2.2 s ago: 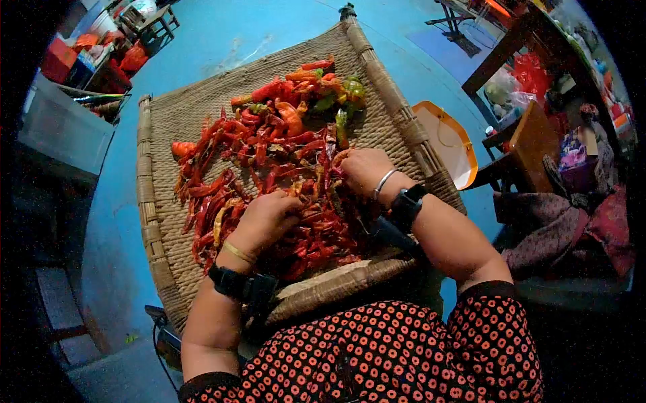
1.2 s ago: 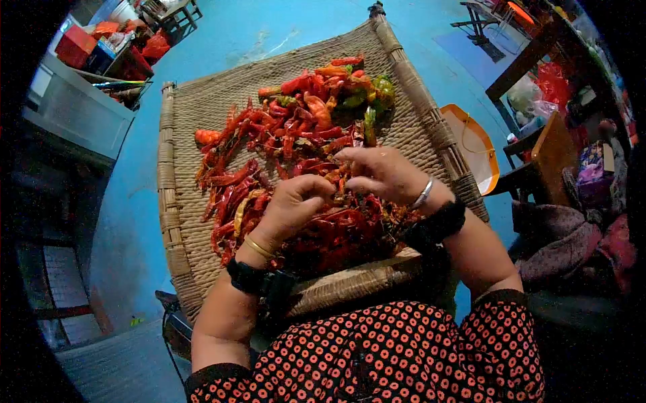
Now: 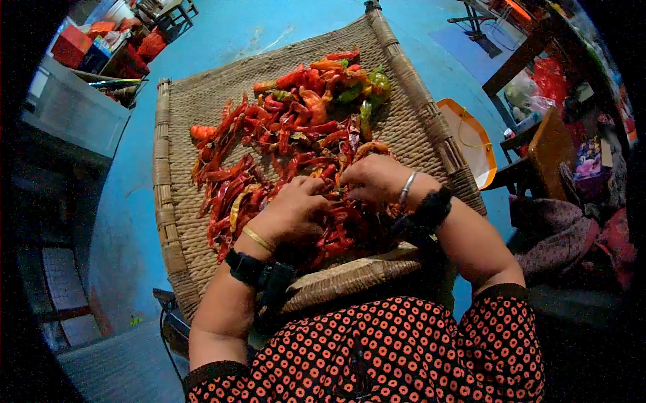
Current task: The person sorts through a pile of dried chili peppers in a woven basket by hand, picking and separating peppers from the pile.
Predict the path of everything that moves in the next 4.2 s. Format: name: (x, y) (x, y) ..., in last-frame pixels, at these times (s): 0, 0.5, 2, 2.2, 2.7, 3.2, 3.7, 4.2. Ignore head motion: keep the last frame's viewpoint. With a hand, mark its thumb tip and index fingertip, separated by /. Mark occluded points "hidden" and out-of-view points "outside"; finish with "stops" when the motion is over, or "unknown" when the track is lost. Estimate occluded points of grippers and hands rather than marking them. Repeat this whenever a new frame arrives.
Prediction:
thin orange-red dried chili: hidden (312, 173) (329, 171) (325, 175) (453, 93) hidden hidden hidden
left hand: (317, 221)/(329, 202) (314, 181)/(310, 172) (312, 167)/(311, 163) (329, 180)/(327, 174) (328, 202)/(327, 193) (314, 217)/(323, 205) (312, 182)/(312, 171) (322, 178)/(324, 175)
right hand: (353, 193)/(347, 178) (349, 202)/(347, 193) (363, 162)/(357, 146) (341, 191)/(339, 178) (465, 103)/(466, 99) (371, 196)/(365, 182) (392, 156)/(390, 151) (451, 109)/(456, 103)

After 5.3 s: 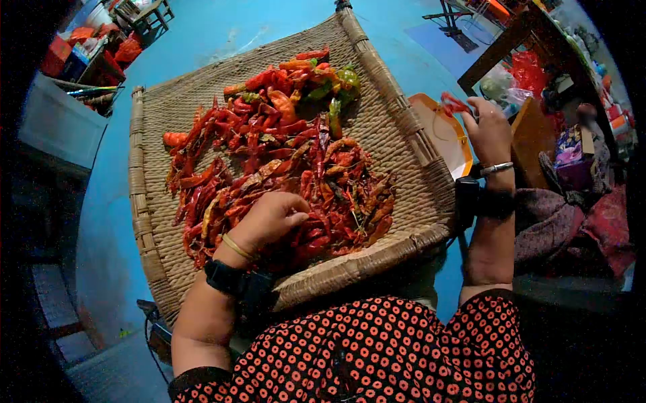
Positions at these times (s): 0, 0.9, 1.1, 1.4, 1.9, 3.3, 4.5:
left hand: (304, 214)/(304, 208) (303, 207)/(302, 179) (292, 196)/(292, 174) (255, 178)/(246, 154) (276, 184)/(273, 168) (284, 179)/(276, 172) (285, 173)/(285, 167)
right hand: (466, 109)/(470, 95) (333, 176)/(324, 160) (324, 158)/(327, 152) (313, 189)/(294, 165) (333, 161)/(315, 151) (459, 78)/(461, 73) (331, 172)/(320, 162)

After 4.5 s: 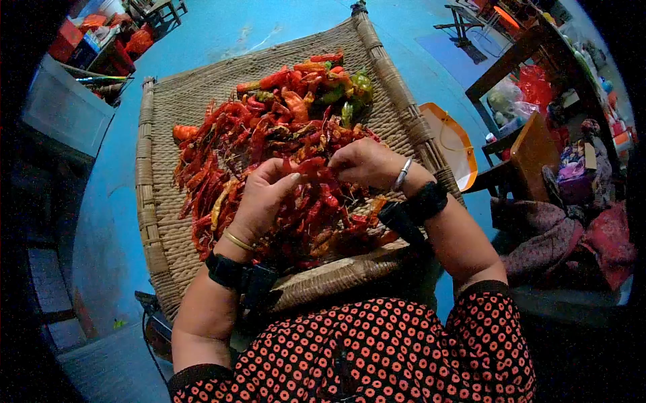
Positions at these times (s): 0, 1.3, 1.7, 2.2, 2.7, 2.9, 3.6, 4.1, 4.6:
broad red dried chili: (306, 166) (309, 174) (366, 118) hidden hidden hidden hidden hidden hidden
bunch of red dried chilies: hidden hidden hidden hidden hidden hidden (319, 130) (367, 113) (476, 108)
left hand: (298, 173)/(298, 166) (302, 171)/(313, 170) (294, 167)/(303, 171) (281, 158)/(288, 166) (279, 156)/(294, 162) (267, 148)/(287, 155) (290, 162)/(295, 163) (300, 174)/(303, 167) (301, 175)/(303, 170)
right hand: (342, 175)/(332, 164) (324, 170)/(320, 152) (380, 115)/(380, 109) (441, 98)/(446, 89) (349, 134)/(338, 115) (355, 134)/(350, 130) (328, 134)/(322, 130) (367, 113)/(358, 105) (483, 96)/(477, 89)

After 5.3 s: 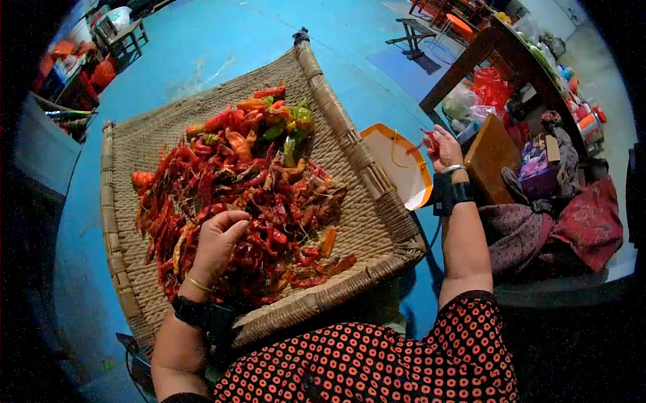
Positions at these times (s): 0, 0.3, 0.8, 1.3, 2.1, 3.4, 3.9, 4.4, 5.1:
left hand: (245, 217)/(248, 213) (243, 216)/(246, 211) (246, 220)/(246, 208) (198, 200)/(193, 191) (185, 169)/(173, 161) (220, 220)/(223, 209) (234, 228)/(233, 211) (231, 224)/(235, 213) (239, 229)/(239, 212)
right hand: (435, 128)/(434, 124) (433, 132)/(431, 126) (300, 210)/(287, 188) (387, 140)/(387, 129) (261, 207)/(258, 197) (291, 197)/(289, 193) (330, 132)/(327, 128) (370, 126)/(372, 115) (294, 199)/(284, 194)

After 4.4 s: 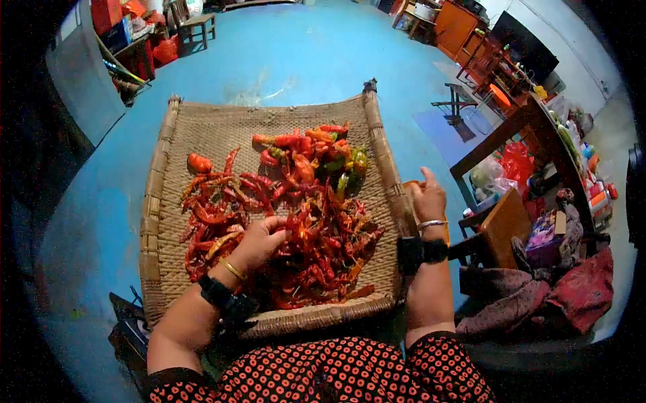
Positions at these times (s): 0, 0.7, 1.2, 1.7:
right hand: (415, 179)/(419, 171) (339, 224)/(330, 218) (344, 222)/(342, 222) (416, 171)/(416, 164)

